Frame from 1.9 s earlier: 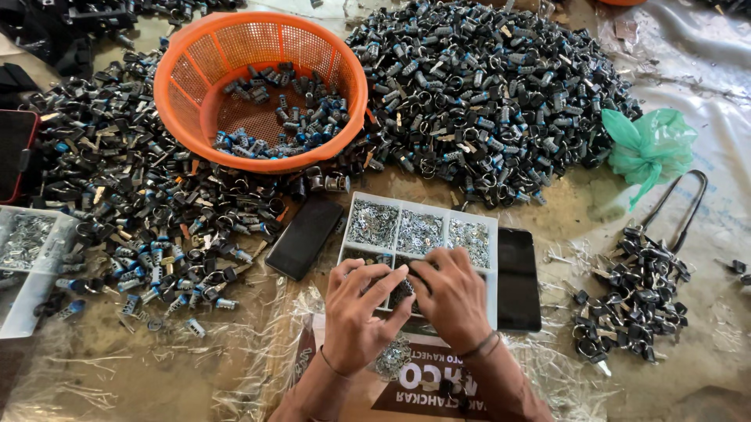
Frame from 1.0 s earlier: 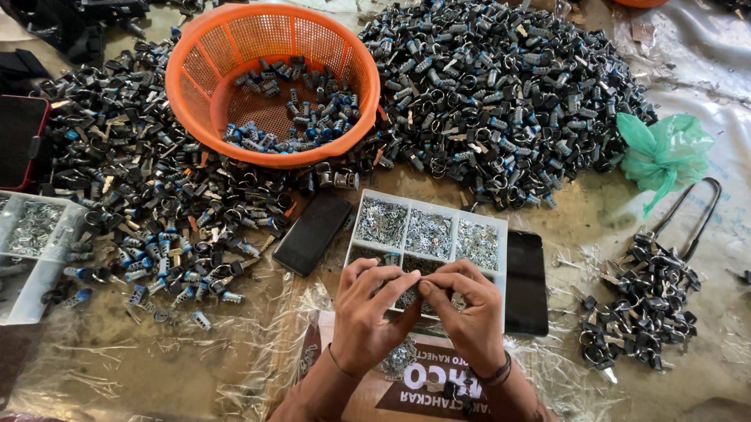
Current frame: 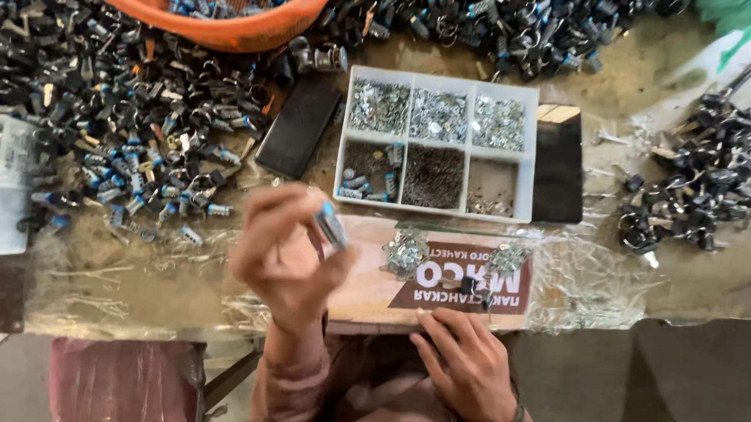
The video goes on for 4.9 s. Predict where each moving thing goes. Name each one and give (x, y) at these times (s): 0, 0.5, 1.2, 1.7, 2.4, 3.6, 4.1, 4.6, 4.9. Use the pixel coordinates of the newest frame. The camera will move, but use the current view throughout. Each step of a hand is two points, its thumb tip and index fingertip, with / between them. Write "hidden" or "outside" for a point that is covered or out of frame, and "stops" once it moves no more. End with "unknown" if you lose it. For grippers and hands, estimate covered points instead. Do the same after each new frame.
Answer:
silver lock cylinder with blue end: (333, 226) (387, 333) (472, 357) (467, 366) (432, 355) (437, 361) (458, 372) (466, 387) (459, 383)
left hand: (351, 247)/(315, 207) (395, 345)/(379, 314) (468, 375)/(468, 339) (457, 379)/(467, 349) (431, 370)/(429, 338) (435, 378)/(436, 345) (456, 388)/(459, 353) (458, 402)/(466, 367) (449, 400)/(458, 365)
right hand: (421, 338)/(430, 315) (438, 332)/(437, 314) (484, 358)/(493, 351) (467, 365)/(465, 347) (435, 343)/(447, 313) (499, 338)/(529, 305) (509, 369)/(522, 360) (467, 388)/(477, 382) (482, 389)/(488, 382)

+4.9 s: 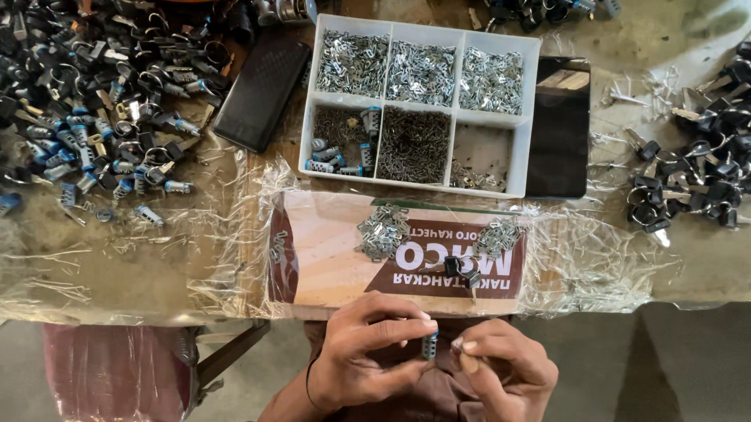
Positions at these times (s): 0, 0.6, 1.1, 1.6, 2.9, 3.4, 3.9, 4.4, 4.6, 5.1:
left hand: (420, 362)/(428, 325) (424, 367)/(432, 330) (429, 357)/(442, 336) (424, 363)/(433, 329) (422, 367)/(429, 331) (421, 364)/(428, 333) (423, 357)/(426, 331) (419, 356)/(424, 325) (427, 358)/(426, 328) (429, 349)/(434, 333)
right hand: (461, 353)/(466, 345) (448, 343)/(479, 351) (457, 348)/(470, 328) (477, 306)/(505, 263) (450, 360)/(464, 355) (448, 357)/(457, 352) (455, 347)/(461, 344) (455, 351)/(450, 349) (439, 363)/(453, 359) (442, 358)/(450, 349)

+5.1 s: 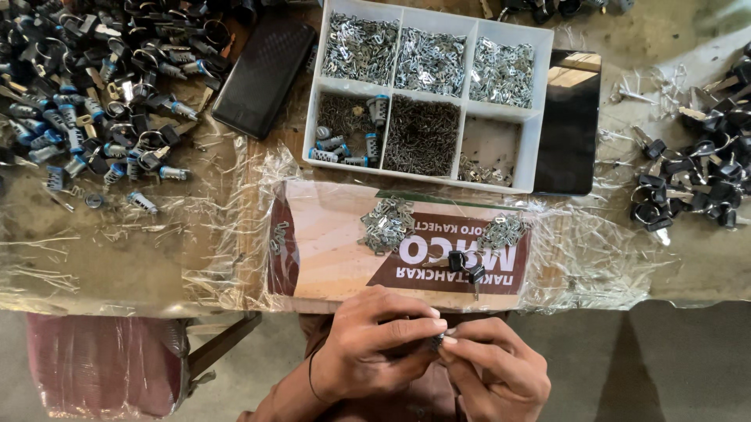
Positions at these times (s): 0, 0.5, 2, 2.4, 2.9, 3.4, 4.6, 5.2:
silver lock cylinder with blue end: (434, 342) (373, 316) (411, 325) (413, 325) (396, 314) (233, 284) (372, 322) (389, 336)
left hand: (434, 343)/(441, 326) (375, 333)/(369, 297) (406, 343)/(407, 306) (404, 343)/(408, 306) (395, 330)/(388, 296) (250, 295)/(213, 271) (371, 342)/(366, 304) (387, 346)/(384, 316)
right hand: (445, 352)/(453, 343) (395, 300)/(413, 272) (427, 336)/(432, 329) (444, 331)/(452, 330) (418, 306)/(421, 300) (320, 296)/(320, 265) (404, 332)/(412, 325) (412, 333)/(414, 325)

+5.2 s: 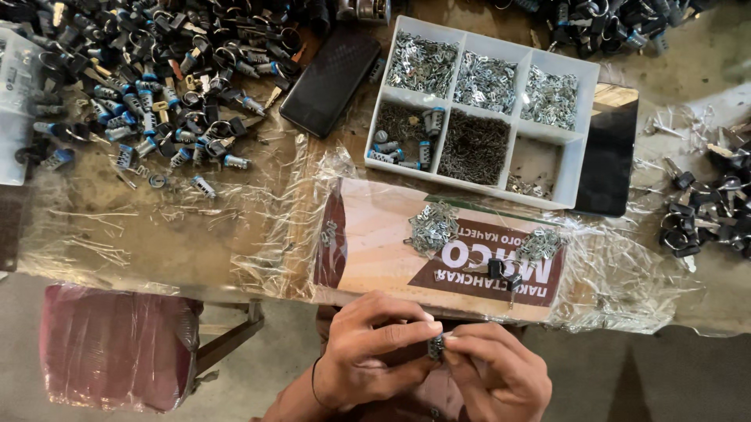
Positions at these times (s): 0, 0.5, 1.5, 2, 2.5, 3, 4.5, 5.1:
silver lock cylinder with blue end: (435, 346) (445, 348) (429, 333) (439, 335) (453, 343) (453, 340) (469, 347) (470, 333)
left hand: (430, 356)/(435, 325) (435, 361)/(445, 329) (429, 355)/(426, 317) (436, 354)/(439, 315) (448, 360)/(452, 322) (446, 350)/(459, 320) (464, 369)/(470, 326) (465, 347)/(473, 310)
right hand: (447, 347)/(452, 339) (456, 353)/(468, 346) (450, 316)/(468, 297) (481, 325)/(481, 322) (457, 352)/(475, 348) (453, 354)/(458, 344) (473, 357)/(487, 350) (501, 348)/(513, 312)

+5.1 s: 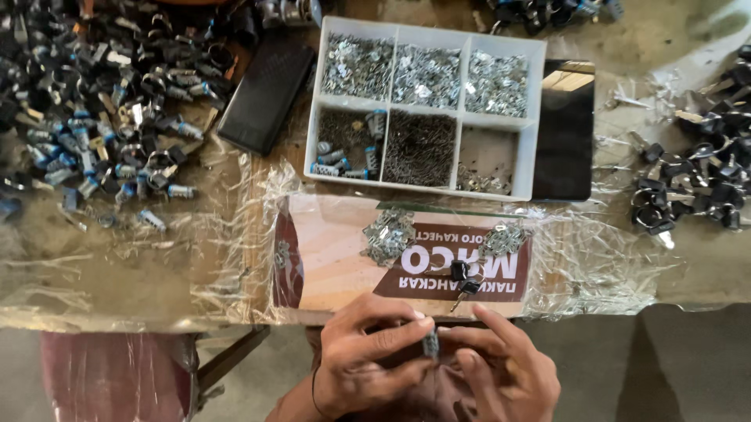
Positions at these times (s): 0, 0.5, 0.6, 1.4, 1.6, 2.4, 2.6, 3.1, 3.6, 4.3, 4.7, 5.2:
silver lock cylinder with blue end: (431, 341) (406, 322) (397, 314) (402, 329) (401, 328) (405, 324) (413, 325) hidden hidden hidden hidden hidden
pair of black-headed keys on a ring: (465, 279) (465, 279) (465, 279) (447, 323) (445, 326) (435, 322) (439, 323) hidden hidden hidden hidden hidden
left hand: (429, 355)/(430, 318) (390, 331)/(401, 311) (389, 326)/(396, 306) (398, 335)/(398, 317) (397, 334)/(396, 316) (404, 336)/(384, 310) (397, 336)/(395, 317) (364, 277)/(354, 259) (355, 235)/(341, 204) (357, 163)/(363, 146) (361, 133)/(365, 108) (413, 240)/(430, 216)
right hand: (473, 348)/(483, 310) (464, 301)/(492, 285) (455, 285)/(479, 259) (444, 337)/(453, 316) (446, 338)/(454, 317) (433, 333)/(434, 311) (442, 333)/(444, 320) (506, 195)/(514, 126) (642, 168)/(678, 141) (555, 232)/(555, 223) (551, 223)/(565, 216) (580, 299)/(576, 264)

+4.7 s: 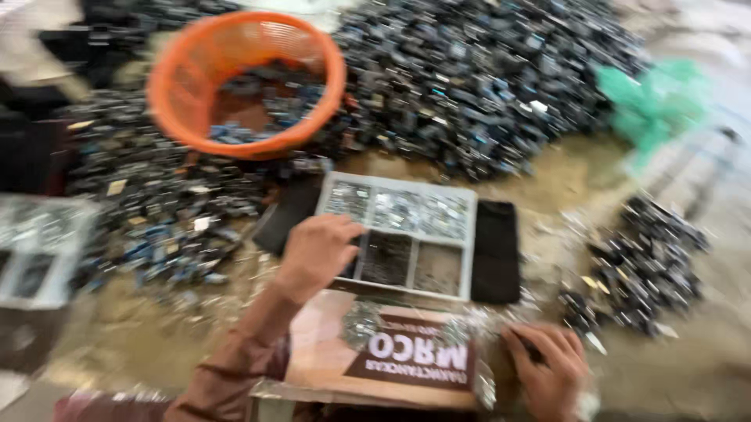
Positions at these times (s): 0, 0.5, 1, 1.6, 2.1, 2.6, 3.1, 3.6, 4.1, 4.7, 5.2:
pair of black-headed keys on a ring: (530, 349) (515, 337) stops
silver lock cylinder with blue end: hidden (387, 308) (399, 327) (374, 259) (374, 266) (373, 266) (373, 266) (373, 266) (373, 260) (370, 256) (366, 260)
left hand: (357, 252)/(361, 235) (381, 335)/(393, 317) (393, 328)/(396, 300) (379, 272)/(368, 241) (379, 275)/(369, 249) (372, 272)/(368, 246) (377, 278)/(377, 254) (380, 280)/(366, 250) (379, 274)/(365, 244) (377, 269)/(362, 244) (377, 271)/(358, 247)
right hand: (508, 332)/(519, 326) (513, 396)/(514, 366) (407, 336)/(404, 306) (398, 257)/(401, 255) (392, 267)/(392, 262) (390, 271)/(391, 258) (404, 275)/(401, 267) (404, 255)/(409, 246) (393, 250)/(396, 249) (395, 246)/(398, 237) (397, 264)/(395, 268)

